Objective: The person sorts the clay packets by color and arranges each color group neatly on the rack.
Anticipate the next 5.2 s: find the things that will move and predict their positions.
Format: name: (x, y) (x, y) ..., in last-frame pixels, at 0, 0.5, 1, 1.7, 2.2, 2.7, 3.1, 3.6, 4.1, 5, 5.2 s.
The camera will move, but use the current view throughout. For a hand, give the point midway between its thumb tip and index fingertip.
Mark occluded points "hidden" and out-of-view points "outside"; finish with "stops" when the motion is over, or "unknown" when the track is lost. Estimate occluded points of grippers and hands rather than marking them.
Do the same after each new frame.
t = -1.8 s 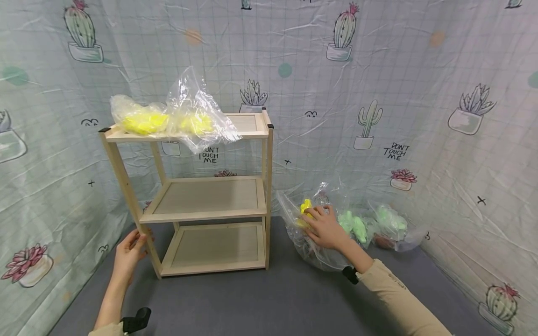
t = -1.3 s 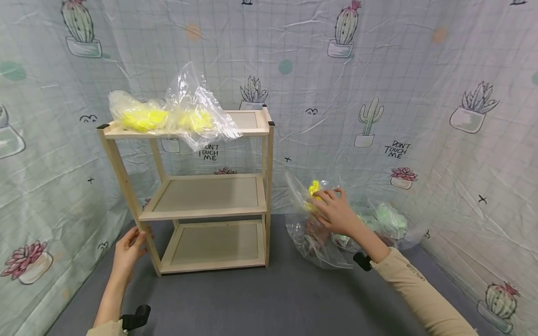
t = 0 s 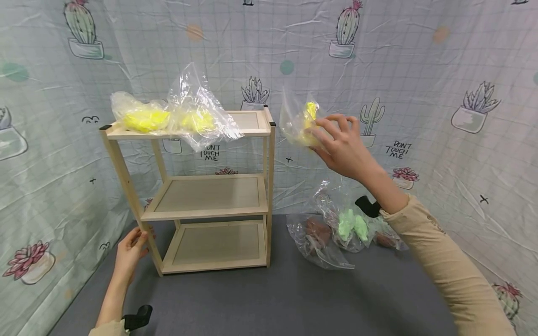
yellow clay in clear plastic bag: (307, 121) (290, 94) (256, 91) (236, 110) stops
right hand: (307, 139) (291, 112) (256, 108) (233, 117) (237, 121) (240, 125) (240, 125) (249, 127) (276, 145) (312, 206) (313, 215)

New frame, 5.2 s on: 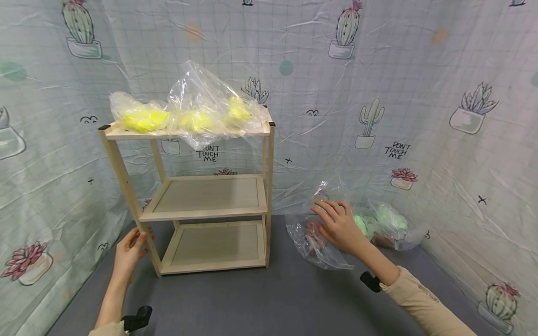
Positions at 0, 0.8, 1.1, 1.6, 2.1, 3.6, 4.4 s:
right hand: (312, 216) (313, 232) (312, 235) (307, 242) (306, 248) (307, 248) (303, 244)

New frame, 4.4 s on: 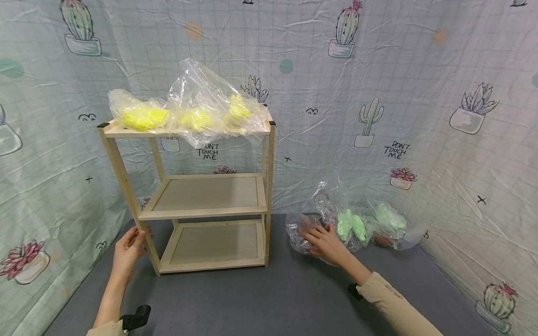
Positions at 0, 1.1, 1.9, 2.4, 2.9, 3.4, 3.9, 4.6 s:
brown clay in clear plastic bag: (309, 231) (312, 209) (293, 198) (252, 196) (228, 192) (232, 191) stops
right hand: (302, 243) (311, 235) (294, 223) (261, 226) (237, 214) (232, 206) (231, 211) (228, 217)

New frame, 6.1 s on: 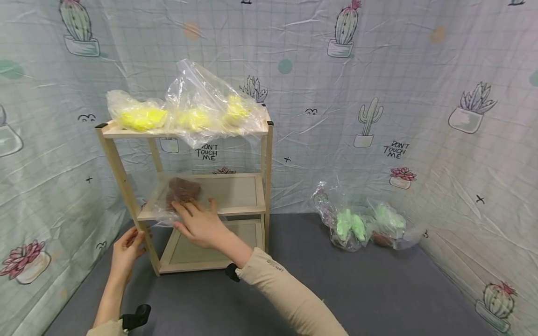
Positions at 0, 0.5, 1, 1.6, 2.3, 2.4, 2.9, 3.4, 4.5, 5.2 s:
right hand: (170, 214) (168, 216) (180, 222) (229, 231) (325, 236) (333, 236) (345, 234) (345, 230) (332, 230) (331, 231)

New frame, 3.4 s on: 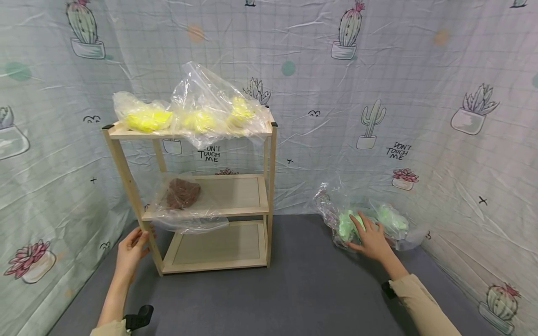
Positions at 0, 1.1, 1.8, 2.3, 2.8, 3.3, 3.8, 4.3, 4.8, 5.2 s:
green clay in clear plastic bag: (346, 223) (345, 226) (345, 228) (345, 228) (346, 230) (345, 231) (343, 231) (342, 228) (334, 225) (309, 224)
right hand: (348, 231) (334, 231) (333, 232) (334, 232) (336, 234) (336, 239) (334, 240) (337, 238) (327, 236) (302, 236)

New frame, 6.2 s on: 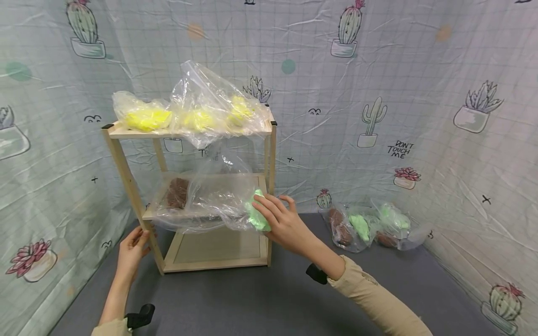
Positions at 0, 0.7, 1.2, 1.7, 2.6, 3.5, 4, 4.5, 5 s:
green clay in clear plastic bag: (257, 211) (233, 196) (216, 187) (212, 188) (214, 192) stops
right hand: (256, 221) (232, 197) (213, 188) (210, 186) (204, 192) (212, 200) (227, 207) (259, 220) (310, 232)

